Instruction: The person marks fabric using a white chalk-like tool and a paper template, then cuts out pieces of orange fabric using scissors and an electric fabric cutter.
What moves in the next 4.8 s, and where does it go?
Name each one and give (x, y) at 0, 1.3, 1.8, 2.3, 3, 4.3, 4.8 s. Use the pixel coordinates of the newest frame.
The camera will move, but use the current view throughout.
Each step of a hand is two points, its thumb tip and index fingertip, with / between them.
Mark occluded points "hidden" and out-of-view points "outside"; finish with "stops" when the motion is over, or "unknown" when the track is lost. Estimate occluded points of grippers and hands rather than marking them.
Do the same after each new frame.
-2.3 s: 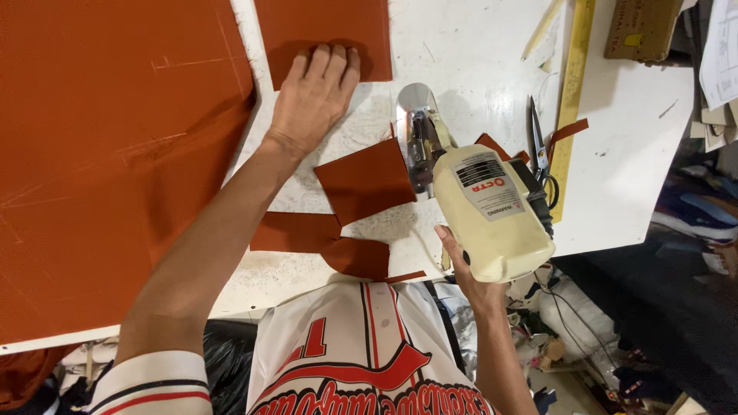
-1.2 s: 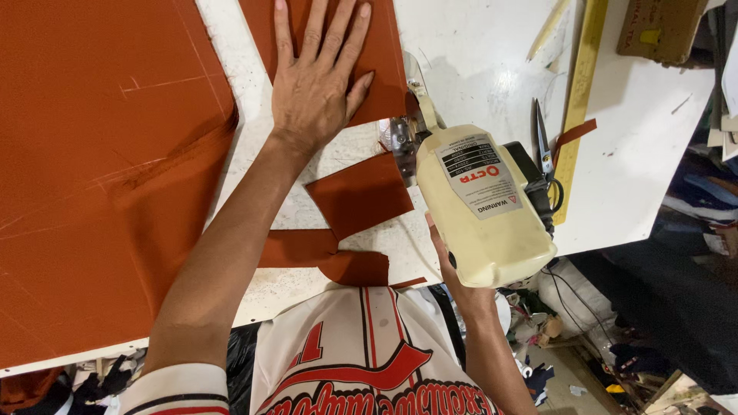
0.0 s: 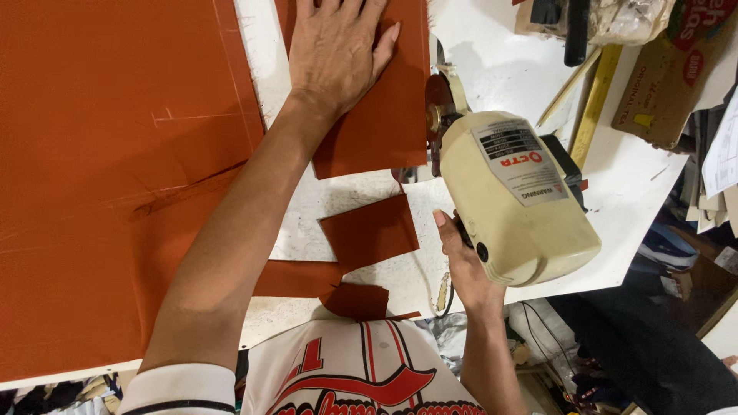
cream electric fabric cutter: (510, 190) (532, 33) outside outside (554, 140) (548, 163) (559, 157)
long orange fabric panel: (363, 81) (357, 50) (357, 47) (350, 46) (355, 53) (312, 130) (318, 134)
left hand: (395, 23)/outside (394, 7)/outside (397, 5)/outside (402, 58)/outside (335, 163)/(354, 139) (381, 113)/(357, 75) (366, 99)/(328, 51)
right hand: (440, 217)/(447, 229) (432, 100)/(458, 87) (435, 57)/(461, 43) outside/(447, 11) (502, 185)/(528, 162) (539, 204)/(547, 182) (548, 194)/(552, 172)

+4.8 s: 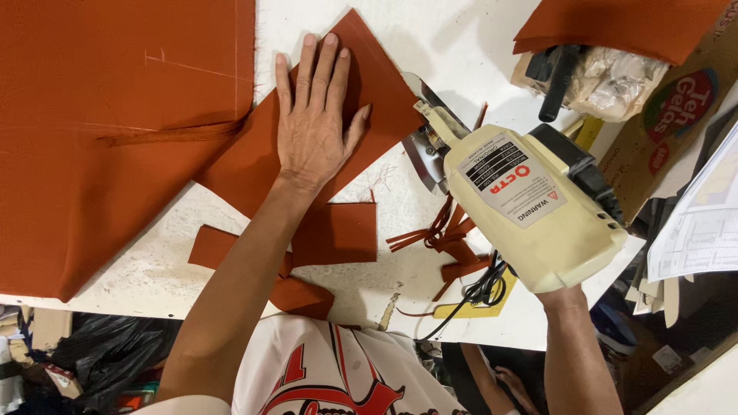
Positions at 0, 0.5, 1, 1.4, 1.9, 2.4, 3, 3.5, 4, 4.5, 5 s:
cream electric fabric cutter: (525, 202) (514, 163) (494, 116) (468, 76) (476, 24) (434, 111) (444, 138) (444, 138) (444, 138) hidden hidden
long orange fabric panel: (311, 127) (315, 126) (309, 123) (310, 124) (323, 119) (319, 125) (339, 113) (333, 101) (317, 127) (110, 201) (4, 317)
small square orange fabric piece: (339, 233) (339, 233) (339, 233) (339, 233) (339, 233) (339, 233) (339, 233) (347, 236) (316, 169) (151, 218) (43, 282)
bunch of orange fabric scraps: (457, 239) (457, 239) (457, 239) (457, 239) (457, 239) (457, 239) (457, 239) (457, 239) (457, 239) (452, 194) (364, 351)
left hand: (366, 105)/(342, 50) (366, 101)/(345, 49) (359, 99)/(344, 50) (358, 99)/(346, 51) (270, 182)/(232, 163) (267, 180)/(250, 185) (288, 144)/(269, 129) (307, 135)/(297, 129) (285, 159)/(289, 143) (123, 230)/(90, 212) (9, 308)/outside
right hand: (510, 233)/(517, 214) (490, 209)/(498, 184) (481, 166)/(480, 123) (451, 134)/(454, 102) (402, 45)/(431, 13) (414, 96)/(465, 71) (377, 228)/(399, 215) (363, 235)/(376, 223) (337, 169)/(364, 148) (451, 215)/(449, 198) (377, 353)/(361, 342)

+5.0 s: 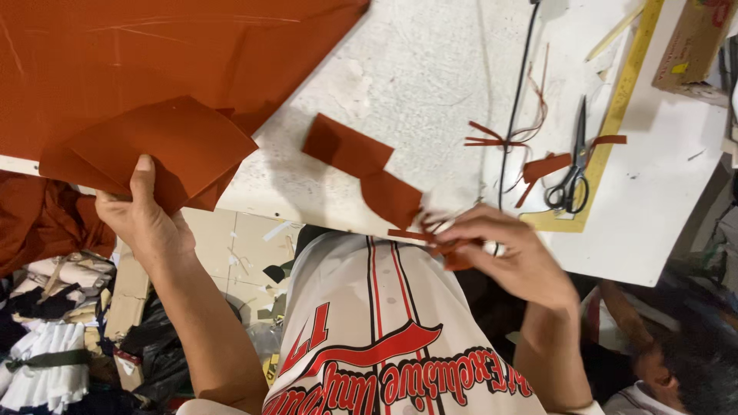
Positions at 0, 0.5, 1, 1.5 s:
long orange fabric panel: (144, 152) (136, 149) (134, 139) (213, 102)
small square orange fabric piece: (167, 148) (162, 144) (152, 135) (227, 104)
curved orange fabric offcut: (369, 171) (369, 171) (369, 171) (414, 196)
bunch of orange fabric scraps: (447, 240) (413, 154) (410, 145) (388, 180)
thin orange fabric trimmings: (502, 138) (502, 138) (539, 135) (423, 152)
left hand: (144, 158)/(124, 145) (141, 152)/(120, 137) (122, 145)/(98, 130) (195, 105)/(180, 94)
right hand: (460, 245)/(444, 229) (402, 159)/(426, 121) (487, 129)/(520, 113) (395, 206)/(401, 186)

